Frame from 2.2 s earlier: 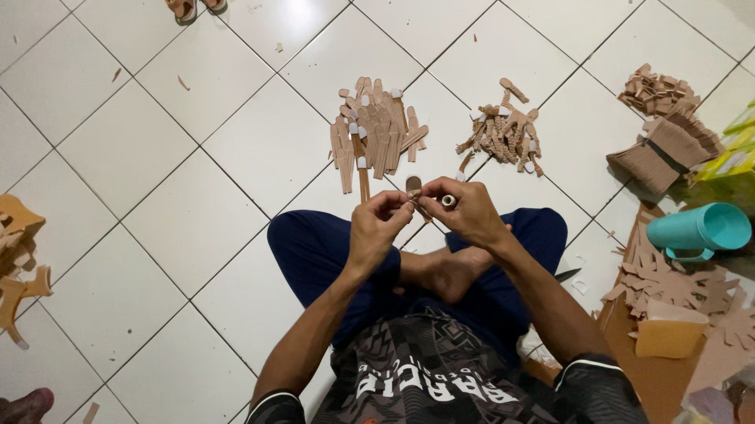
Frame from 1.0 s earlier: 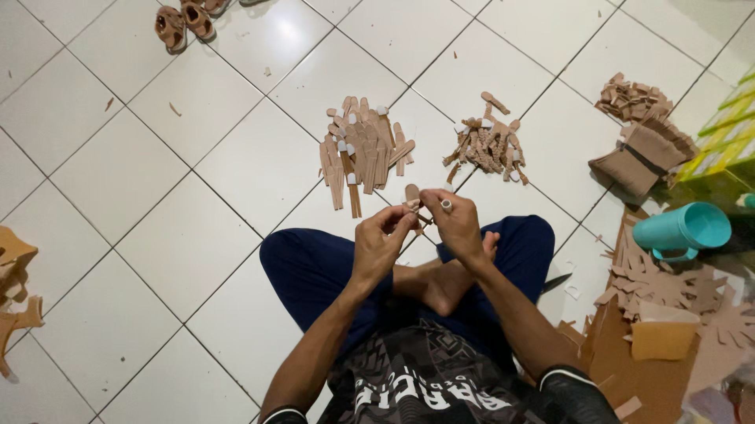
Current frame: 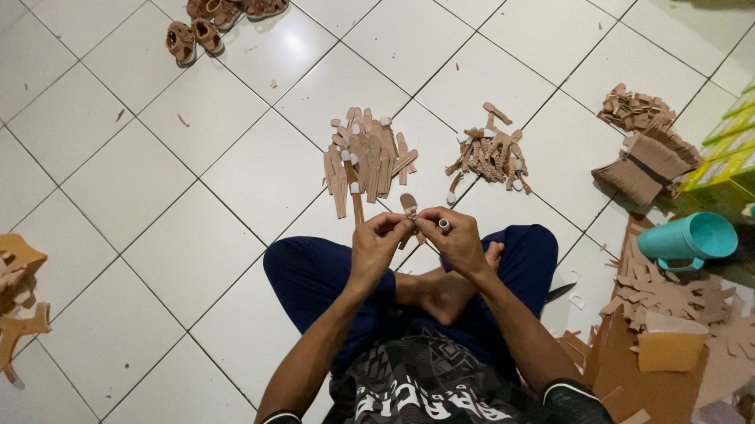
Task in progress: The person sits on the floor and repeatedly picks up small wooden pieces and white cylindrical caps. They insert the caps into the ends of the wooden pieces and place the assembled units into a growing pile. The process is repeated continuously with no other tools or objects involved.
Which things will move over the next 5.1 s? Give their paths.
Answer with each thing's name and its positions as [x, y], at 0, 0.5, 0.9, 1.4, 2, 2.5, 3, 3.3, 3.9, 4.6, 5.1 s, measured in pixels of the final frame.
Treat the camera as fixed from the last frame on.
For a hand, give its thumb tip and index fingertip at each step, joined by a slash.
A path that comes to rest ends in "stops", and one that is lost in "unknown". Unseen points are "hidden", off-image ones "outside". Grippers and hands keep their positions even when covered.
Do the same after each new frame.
tan braided strap with rounded end: [410, 217] [411, 226] [404, 227] [406, 219] [404, 225] [399, 219] [400, 212] [400, 214] [390, 219] [385, 220] [393, 216]
small white cylindrical tool: [444, 225] [432, 239] [424, 244] [434, 231] [435, 229] [435, 222] [425, 217] [433, 223] [421, 239] stops
left hand: [410, 221]/[412, 219] [407, 227]/[412, 231] [397, 231]/[408, 241] [402, 230]/[403, 226] [401, 239]/[406, 232] [397, 228]/[398, 224] [395, 220]/[394, 214] [395, 221]/[402, 219] [387, 227]/[390, 226] [383, 227]/[384, 225] [388, 223]/[390, 224]
right hand: [419, 222]/[417, 219] [414, 230]/[418, 223] [408, 233]/[412, 225] [412, 226]/[407, 223] [414, 233]/[409, 227] [411, 222]/[409, 211] [406, 215]/[401, 219] [408, 219]/[406, 216] [398, 228]/[397, 221] [394, 233]/[390, 226] [400, 226]/[399, 218]

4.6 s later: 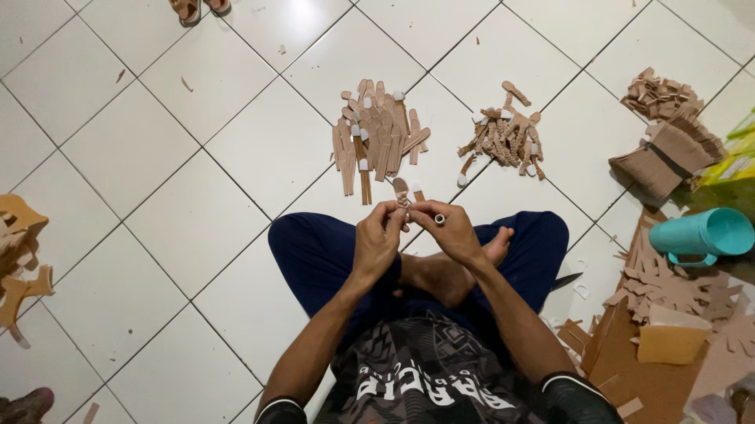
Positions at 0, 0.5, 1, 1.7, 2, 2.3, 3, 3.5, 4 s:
tan braided strap with rounded end: [403, 203] [413, 200] [418, 205] [412, 226] [408, 236] [397, 219] [401, 200] [416, 162] [395, 104]
small white cylindrical tool: [439, 219] [442, 219] [447, 221] [438, 237] [440, 242] [432, 236] [436, 214] [452, 184] [437, 132]
left hand: [402, 210]/[403, 208] [408, 207]/[410, 207] [415, 214]/[415, 211] [408, 234]/[413, 236] [403, 244]/[395, 247] [394, 235]/[395, 215] [394, 212]/[394, 204] [416, 169]/[413, 168] [393, 114]/[393, 107]
right hand: [413, 217]/[408, 210] [420, 210]/[418, 202] [422, 216]/[422, 208] [415, 232]/[417, 226] [415, 242]/[411, 240] [405, 235]/[403, 230] [411, 211]/[408, 207] [424, 174]/[426, 166] [406, 118]/[409, 111]

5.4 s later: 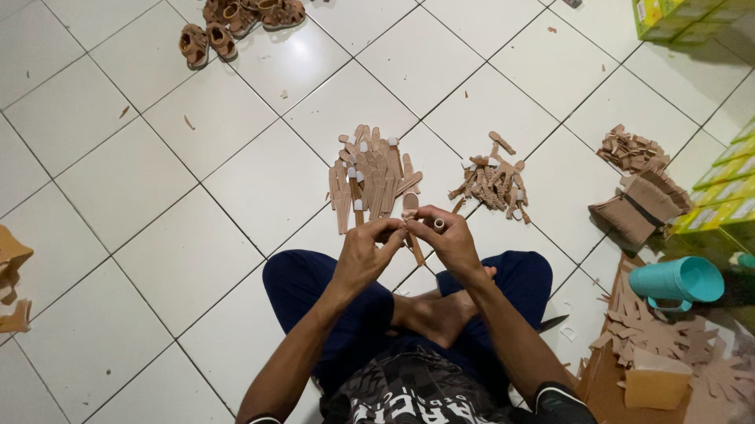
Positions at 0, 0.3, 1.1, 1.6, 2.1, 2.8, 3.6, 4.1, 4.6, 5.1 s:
small white cylindrical tool: [439, 224] [439, 229] [433, 237] [435, 242] [437, 242] [435, 240] [434, 235] [433, 240] [437, 239] [424, 250]
left hand: [403, 233]/[405, 225] [402, 229]/[404, 223] [400, 230]/[401, 227] [407, 234]/[411, 236] [402, 231]/[401, 218] [401, 231]/[401, 224] [403, 230]/[406, 227] [401, 234]/[403, 232] [404, 233]/[406, 230] [401, 239]/[403, 242]
right hand: [411, 226]/[407, 219] [418, 215]/[411, 210] [411, 231]/[411, 224] [417, 230]/[421, 225] [412, 229]/[409, 223] [410, 231]/[409, 224] [411, 227]/[407, 228] [411, 232]/[411, 228] [411, 235]/[411, 230] [409, 247]/[414, 239]

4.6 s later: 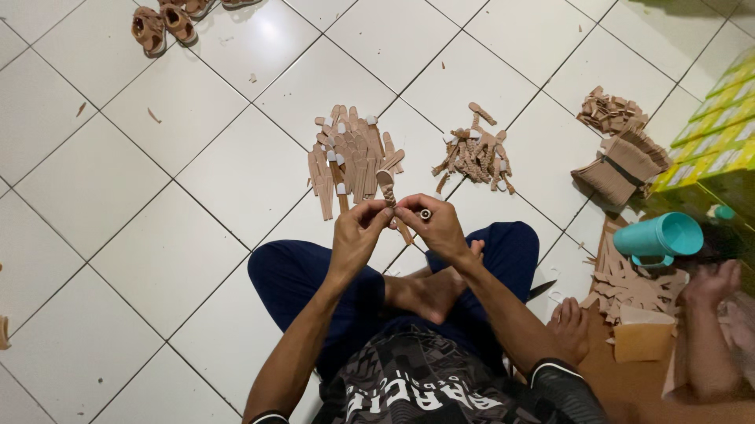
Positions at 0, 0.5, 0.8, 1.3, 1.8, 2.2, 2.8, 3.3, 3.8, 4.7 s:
small white cylindrical tool: [425, 214] [413, 226] [426, 215] [429, 216] [431, 209] [429, 216] [421, 215] stops

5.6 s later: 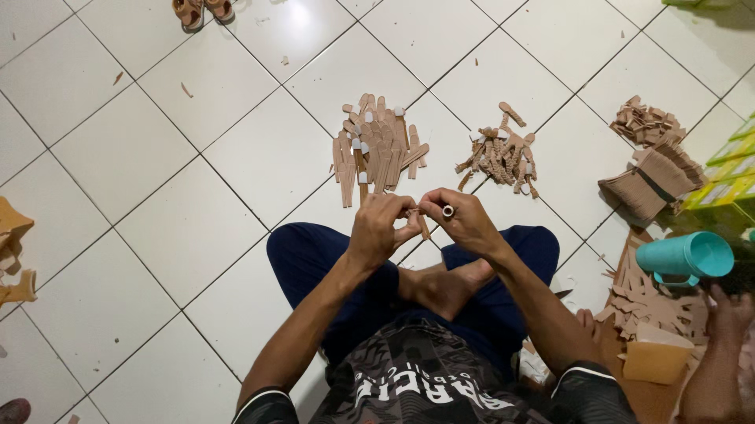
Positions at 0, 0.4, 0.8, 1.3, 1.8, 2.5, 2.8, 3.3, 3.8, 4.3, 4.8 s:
tan braided strap with rounded end: [407, 212] [408, 213] [413, 216] [428, 224] [424, 208] [421, 220] [420, 222] [420, 224] [425, 215] [435, 225] [414, 202]
small white cylindrical tool: [448, 212] [451, 208] [456, 216] [480, 204] [456, 220] [477, 223] [479, 223] [475, 221] [461, 219] [457, 187] [468, 197]
left hand: [418, 217]/[411, 209] [419, 214]/[416, 208] [418, 219]/[416, 210] [437, 228]/[438, 223] [428, 210]/[425, 206] [420, 214]/[423, 217] [426, 217]/[429, 218] [427, 220]/[427, 221] [429, 214]/[429, 214] [438, 229]/[438, 221] [416, 200]/[420, 195]
right hand: [423, 206]/[420, 204] [424, 207]/[422, 204] [429, 208]/[424, 211] [459, 190]/[446, 202] [439, 215]/[436, 220] [455, 211]/[440, 214] [461, 207]/[447, 229] [458, 208]/[444, 230] [447, 204]/[442, 216] [434, 180]/[444, 206] [454, 177]/[447, 201]

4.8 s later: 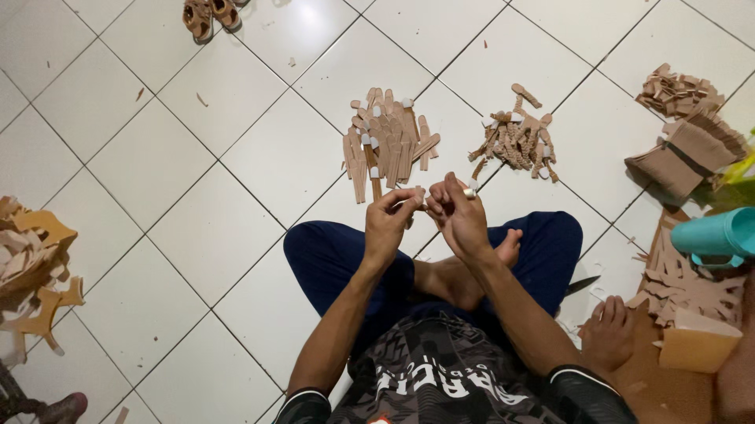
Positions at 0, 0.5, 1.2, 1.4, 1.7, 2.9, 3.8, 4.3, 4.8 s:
tan braided strap with rounded end: [418, 200] [391, 188] [371, 187] [377, 185] [430, 231] [414, 203] [411, 224] [409, 245] [408, 242]
small white cylindrical tool: [468, 193] [465, 202] [464, 235] [471, 224] [447, 212] [451, 231] [432, 223] hidden hidden
left hand: [419, 198]/[423, 194] [395, 185]/[401, 185] [375, 180]/[378, 175] [381, 184]/[383, 182] [428, 231]/[427, 223] [411, 208]/[407, 200] [423, 222]/[417, 185] [418, 250]/[425, 205] [415, 232]/[414, 201]
right hand: [454, 175]/[449, 198] [445, 187]/[439, 201] [438, 229]/[435, 244] [437, 213]/[421, 218] [421, 206]/[422, 205] [422, 217]/[422, 217] [429, 231]/[432, 218] [423, 266]/[414, 244] [427, 254]/[416, 238]

